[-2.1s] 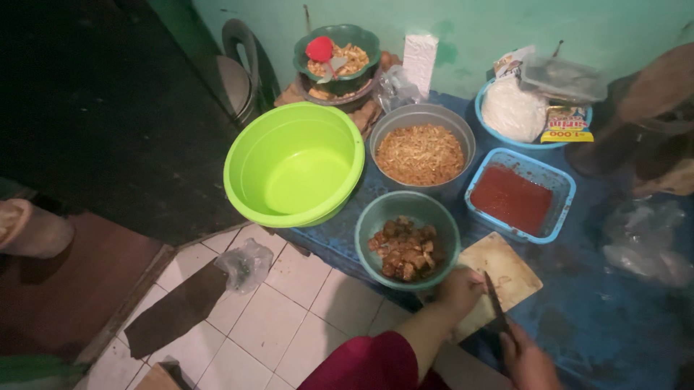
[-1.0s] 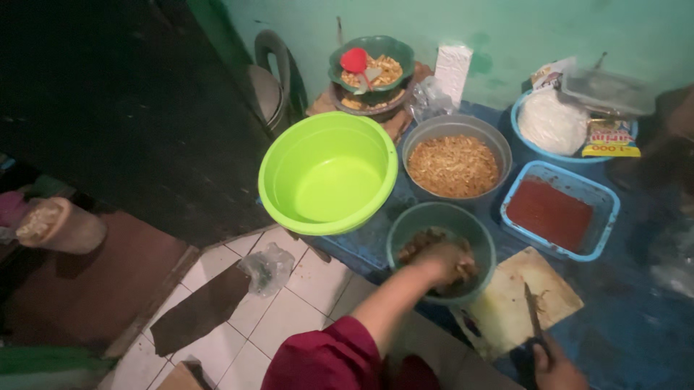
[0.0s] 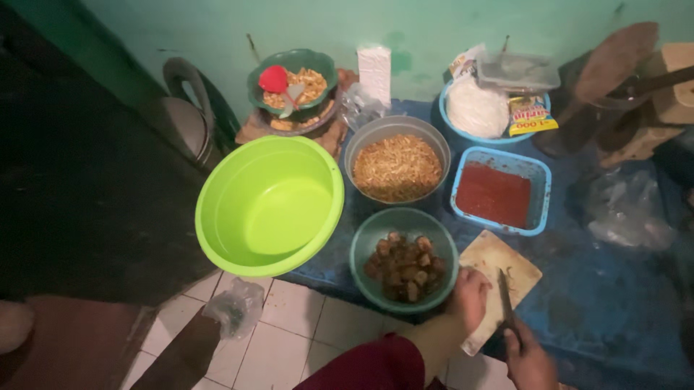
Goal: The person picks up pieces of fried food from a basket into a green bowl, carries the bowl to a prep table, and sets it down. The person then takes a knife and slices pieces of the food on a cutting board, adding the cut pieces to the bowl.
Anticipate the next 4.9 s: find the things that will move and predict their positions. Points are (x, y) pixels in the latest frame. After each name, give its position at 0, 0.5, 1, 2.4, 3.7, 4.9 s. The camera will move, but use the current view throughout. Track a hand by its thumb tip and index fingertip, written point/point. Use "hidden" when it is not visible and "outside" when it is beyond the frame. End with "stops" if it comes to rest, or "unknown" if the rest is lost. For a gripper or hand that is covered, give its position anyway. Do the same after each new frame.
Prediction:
kitchen knife with black handle: (506, 301) (500, 303) (496, 308) (491, 299) (486, 285) (496, 296)
left hand: (491, 281)/(495, 280) (492, 295)/(497, 291) (497, 292)/(495, 289) (491, 293)/(488, 289) (483, 294)/(487, 290) (462, 255)/(467, 243)
right hand: (508, 334)/(511, 319) (502, 335)/(509, 315) (500, 342)/(504, 317) (494, 329)/(495, 306) (497, 317)/(496, 304) (500, 316)/(503, 301)

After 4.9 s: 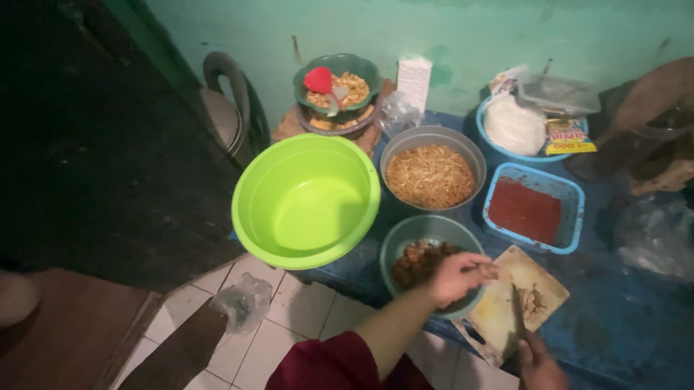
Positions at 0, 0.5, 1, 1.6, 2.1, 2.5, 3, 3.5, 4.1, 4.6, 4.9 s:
kitchen knife with black handle: (518, 314) (521, 317) (507, 319) (507, 329) (503, 322) (509, 330) (498, 318) (523, 334) (543, 325) (534, 308) (508, 290)
brown fried food piece: (489, 272) (514, 303) (503, 312) (501, 313) (498, 311) (499, 313) (496, 312) (507, 319) (506, 322) (504, 316) (499, 313)
thin slice of fried food: hidden hidden hidden hidden hidden hidden hidden hidden (527, 342) (521, 335) (501, 319)
left hand: (497, 267)/(501, 256) (517, 301)/(519, 294) (510, 307)/(505, 304) (514, 309)/(509, 305) (506, 309)/(508, 307) (504, 309)/(504, 305) (503, 307)/(502, 309) (506, 317)/(507, 299) (503, 322)/(509, 312) (509, 320)/(510, 315) (498, 319)/(504, 300)
right hand: (522, 334)/(525, 320) (528, 348)/(526, 334) (516, 351)/(514, 337) (517, 367)/(519, 346) (507, 349)/(506, 334) (515, 362)/(518, 342) (506, 348)/(502, 333) (532, 369)/(528, 356) (524, 359)/(537, 357) (519, 346)/(536, 337) (501, 326)/(514, 308)

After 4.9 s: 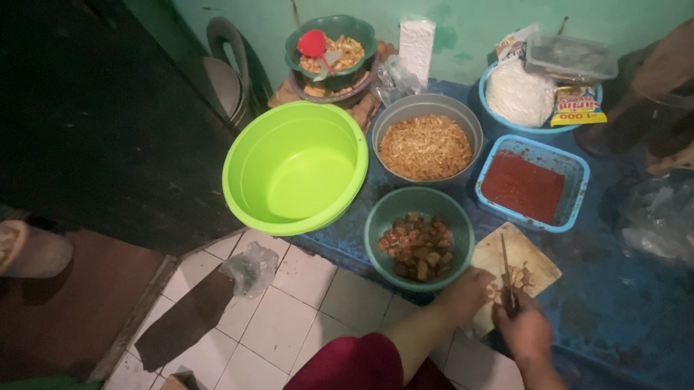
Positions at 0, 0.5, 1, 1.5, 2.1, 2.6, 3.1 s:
kitchen knife with black handle: (506, 269) (502, 264) (506, 262) (513, 265) (502, 309) (505, 305) (495, 289)
left hand: (491, 296)/(499, 277) (486, 295)/(496, 279) (502, 284)/(504, 283) (493, 289)/(493, 285) (494, 288)/(497, 284) (497, 285)/(497, 281) (495, 280)/(496, 273)
right hand: (495, 304)/(511, 286) (488, 298)/(500, 282) (491, 296)/(507, 281) (498, 300)/(516, 283) (508, 343)/(514, 324) (510, 333)/(513, 311) (500, 314)/(499, 294)

